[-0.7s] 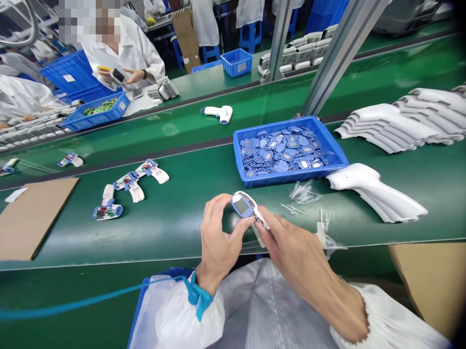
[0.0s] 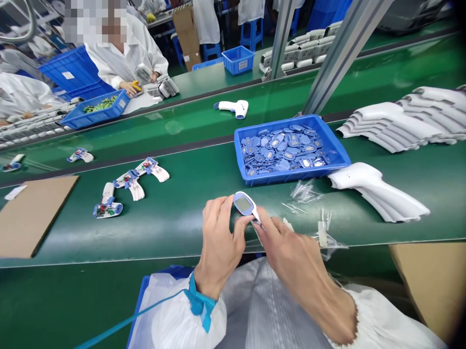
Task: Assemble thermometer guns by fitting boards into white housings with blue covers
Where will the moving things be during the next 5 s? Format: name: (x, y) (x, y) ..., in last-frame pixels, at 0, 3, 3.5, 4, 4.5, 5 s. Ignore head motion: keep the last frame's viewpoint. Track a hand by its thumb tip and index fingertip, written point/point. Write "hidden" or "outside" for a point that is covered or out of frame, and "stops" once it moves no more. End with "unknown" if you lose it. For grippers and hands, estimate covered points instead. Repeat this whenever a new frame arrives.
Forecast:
white housing half with circuit board: (248, 208) (253, 210) (245, 214) (250, 221) (230, 219) (248, 221)
white outer housing shell: (376, 185) hidden (240, 218) (245, 226) (220, 224) (239, 220)
left hand: (243, 214)/(240, 199) (243, 201)/(248, 204) (250, 227)/(245, 207) (238, 228)/(233, 205) (240, 226)/(238, 215) (189, 163)/(191, 160)

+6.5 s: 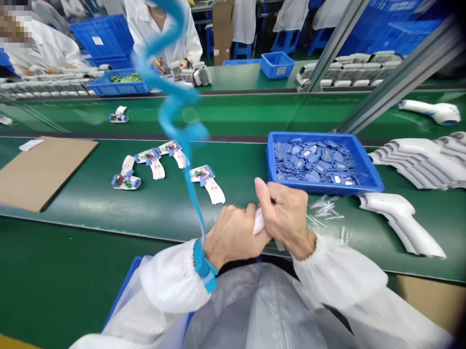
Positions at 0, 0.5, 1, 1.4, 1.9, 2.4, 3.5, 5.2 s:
white housing half with circuit board: (258, 221) (265, 223) (268, 223) (265, 218) (268, 199) (297, 190) (312, 219) (304, 110)
white outer housing shell: (258, 223) (265, 225) (268, 225) (265, 220) (269, 201) (298, 193) (312, 221) (304, 110)
white housing half with circuit board: (119, 115) (119, 115) (119, 115) (119, 115) (119, 115) (119, 115) (119, 115) (215, 96)
left hand: (270, 233)/(260, 226) (272, 226)/(269, 216) (278, 229)/(270, 215) (262, 228)/(253, 221) (257, 212)/(257, 206) (283, 207)/(278, 200) (277, 199)/(267, 220) (221, 110)/(218, 106)
right hand: (261, 189)/(272, 218) (271, 182)/(274, 212) (275, 183)/(274, 210) (266, 177)/(268, 199) (296, 161)/(287, 156) (295, 190)/(283, 183) (315, 237)/(308, 228) (316, 196)/(309, 184)

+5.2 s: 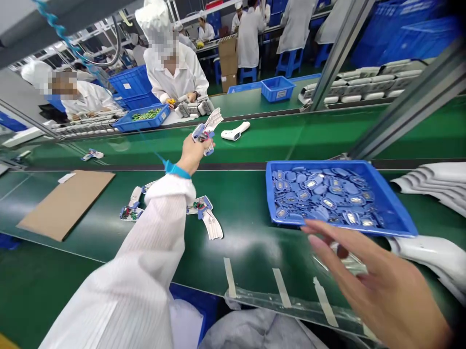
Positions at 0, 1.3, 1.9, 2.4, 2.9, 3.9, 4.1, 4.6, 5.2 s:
white housing half with circuit board: (207, 130) (284, 286) (273, 278) (262, 304) (237, 314) (258, 262) (270, 271) (289, 282) (300, 315)
white outer housing shell: (441, 258) hidden (277, 265) (270, 272) (256, 275) (261, 243) (268, 252) (280, 256) (292, 293)
small blue cover: hidden hidden hidden hidden hidden (282, 226) (287, 241) hidden hidden
left hand: (213, 142)/(211, 137) (282, 261)/(274, 248) (284, 271)/(277, 254) (284, 289)/(268, 268) (275, 292)/(268, 273) (269, 241)/(259, 245) (281, 255)/(266, 257) (283, 256)/(284, 248) (268, 241)/(258, 264)

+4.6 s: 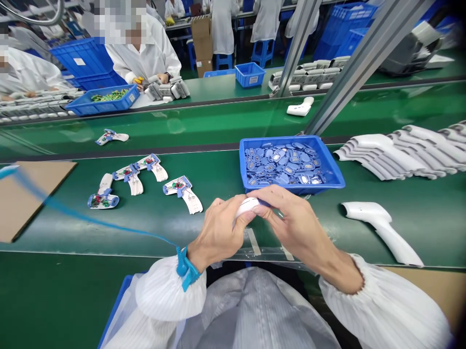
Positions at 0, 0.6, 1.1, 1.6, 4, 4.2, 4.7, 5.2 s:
white housing half with circuit board: (248, 205) (256, 229) (240, 232) (242, 226) (297, 115) stops
white outer housing shell: (248, 207) (256, 231) (240, 229) (243, 229) (297, 115) stops
white housing half with circuit board: (111, 138) (111, 138) (111, 138) (111, 138) (217, 116) (217, 92) (240, 218) (258, 215)
left hand: (251, 208)/(252, 204) (240, 202)/(232, 222) (208, 202)/(220, 222) (241, 183)/(237, 203) (220, 126)/(217, 130) (209, 130)/(211, 127) (255, 232)/(248, 212) (248, 213)/(243, 216)
right hand: (256, 204)/(246, 197) (270, 236)/(262, 223) (262, 231)/(268, 260) (246, 238)/(250, 244) (276, 185)/(266, 182) (281, 164)/(275, 148) (257, 212)/(250, 211) (297, 222)/(295, 224)

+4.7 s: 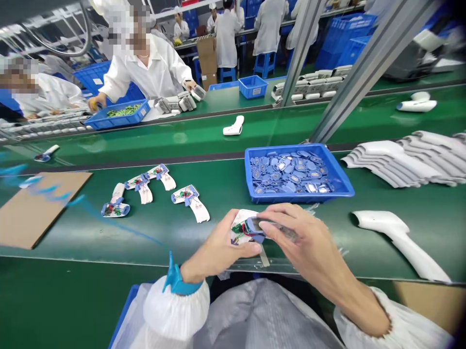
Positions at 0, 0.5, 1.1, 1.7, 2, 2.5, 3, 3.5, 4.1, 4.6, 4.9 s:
white housing half with circuit board: (248, 229) (264, 226) (269, 222) (265, 225) (264, 227) (287, 251) (273, 237) (264, 233) (234, 241) (238, 234) (237, 221)
white outer housing shell: (397, 233) (397, 233) (397, 233) (397, 233) (397, 233) (356, 241) (318, 249) (259, 234) (250, 237) (245, 237) (243, 224)
left hand: (263, 242)/(255, 222) (256, 223)/(250, 226) (255, 221)/(249, 204) (259, 231)/(253, 217) (260, 230)/(254, 220) (275, 247)/(268, 243) (270, 233)/(271, 231) (269, 245)/(256, 235) (258, 246)/(248, 239) (226, 241)/(232, 229) (244, 233)/(241, 223)
right hand: (265, 223)/(257, 221) (306, 233)/(304, 235) (272, 230)/(272, 255) (270, 242)/(261, 226) (269, 247)/(261, 231) unknown

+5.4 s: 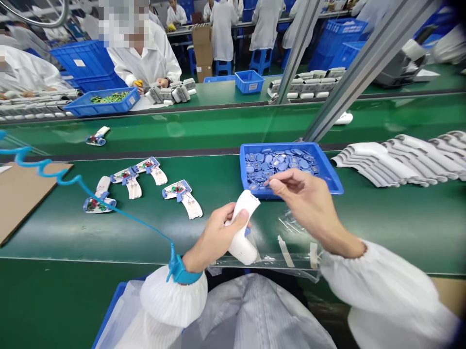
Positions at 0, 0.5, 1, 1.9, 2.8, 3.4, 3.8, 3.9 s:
white housing half with circuit board: (240, 225) (239, 226) (248, 226) (252, 219) (241, 232) (213, 155) (198, 114) (198, 114)
white outer housing shell: (240, 226) (240, 228) (250, 228) (254, 221) (242, 235) (213, 155) (198, 114) (198, 114)
small blue cover: (268, 182) (260, 201) (264, 208) hidden hidden hidden hidden hidden
white housing half with circuit board: (98, 137) (98, 137) (98, 137) (98, 137) (98, 137) (146, 124) (161, 119) (165, 124)
left hand: (249, 209)/(249, 221) (252, 215)/(251, 219) (258, 229)/(259, 221) (255, 226)/(254, 223) (232, 194)/(228, 215) unknown
right hand: (268, 181)/(268, 183) (263, 204)/(269, 212) (265, 211)/(253, 208) (264, 219)/(255, 216) (243, 235)/(243, 241) (268, 210)/(264, 192) unknown

